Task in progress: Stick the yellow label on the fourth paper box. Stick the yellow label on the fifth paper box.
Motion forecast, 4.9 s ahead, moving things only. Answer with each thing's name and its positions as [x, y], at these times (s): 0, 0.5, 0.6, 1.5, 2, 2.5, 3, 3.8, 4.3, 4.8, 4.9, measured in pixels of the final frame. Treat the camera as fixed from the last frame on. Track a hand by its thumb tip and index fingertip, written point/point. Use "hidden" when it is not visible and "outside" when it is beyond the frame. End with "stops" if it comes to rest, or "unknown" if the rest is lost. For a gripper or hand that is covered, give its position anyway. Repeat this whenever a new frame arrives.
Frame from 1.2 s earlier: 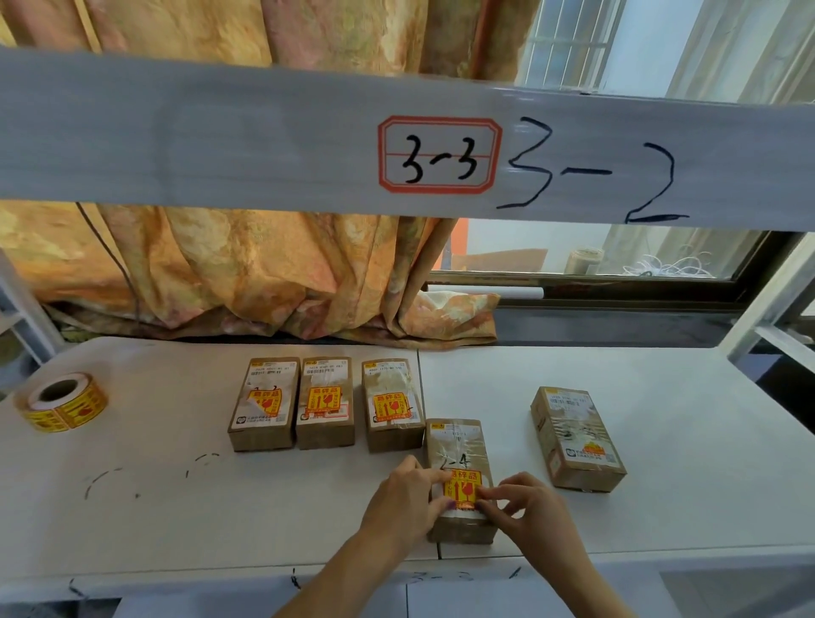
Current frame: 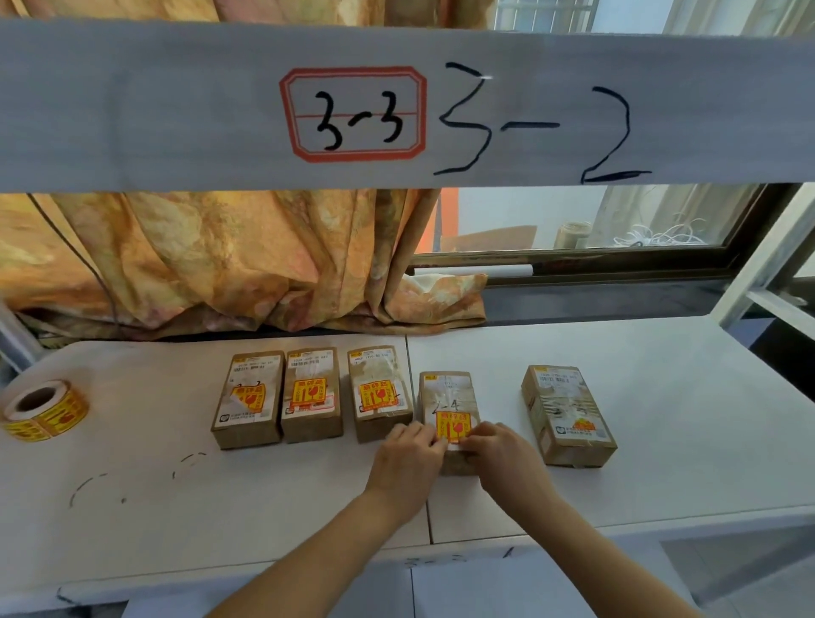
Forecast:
brown paper box with handwritten 4: [450, 418] [443, 386] stops
yellow label with red print: hidden hidden hidden outside outside outside outside [253, 423] [460, 410] [571, 413] [588, 407]
yellow label with red print: [453, 427] [448, 393] stops
left hand: [431, 475]/[437, 463] [423, 440]/[430, 432] [424, 438]/[430, 430] [274, 420]/[285, 396] outside outside [33, 458]/[27, 457] [279, 397]/[282, 419] [456, 409]/[462, 402] [544, 412]/[550, 406] [565, 407]/[568, 402]
right hand: [475, 460]/[458, 452] [469, 413]/[458, 411] [466, 414]/[458, 413] [318, 418]/[315, 410] [69, 496]/[75, 484] [36, 531]/[36, 524] [70, 478]/[62, 492] [296, 422]/[291, 412] [462, 423]/[458, 409] [555, 417]/[552, 404] [573, 410]/[569, 400]

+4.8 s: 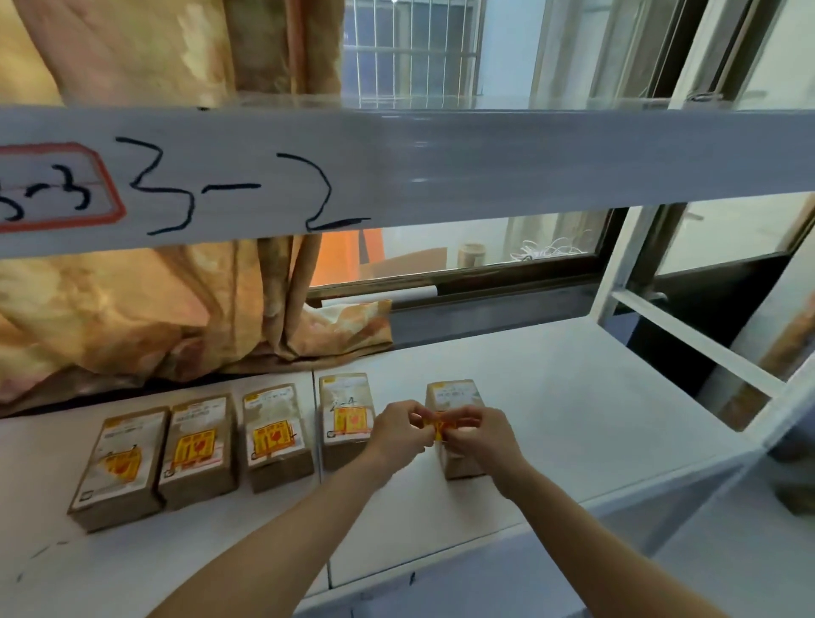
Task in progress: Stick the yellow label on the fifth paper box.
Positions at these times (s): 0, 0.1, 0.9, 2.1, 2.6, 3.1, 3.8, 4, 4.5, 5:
brown paper box with white printed top: [458, 427] [458, 427] [458, 427] [458, 427] [458, 427] [458, 427] [427, 417] [403, 410] stops
yellow label with red print: [438, 428] [458, 419] [478, 422] [473, 428] [474, 430] [476, 430] [439, 421] [410, 414] [401, 411] [404, 408]
left hand: [432, 429]/[437, 422] [452, 421]/[455, 415] [469, 423]/[467, 419] [465, 429]/[455, 409] [462, 430]/[454, 410] [463, 431]/[455, 413] [427, 466]/[431, 450] [390, 465]/[399, 448] [384, 453]/[399, 430] [367, 470]/[377, 436]
right hand: [440, 432]/[435, 421] [458, 423]/[455, 413] [471, 431]/[468, 421] [473, 433]/[471, 418] [481, 441]/[476, 427] [482, 440]/[479, 434] [442, 442]/[441, 429] [413, 435]/[415, 426] [404, 430]/[411, 423] [426, 424]/[413, 405]

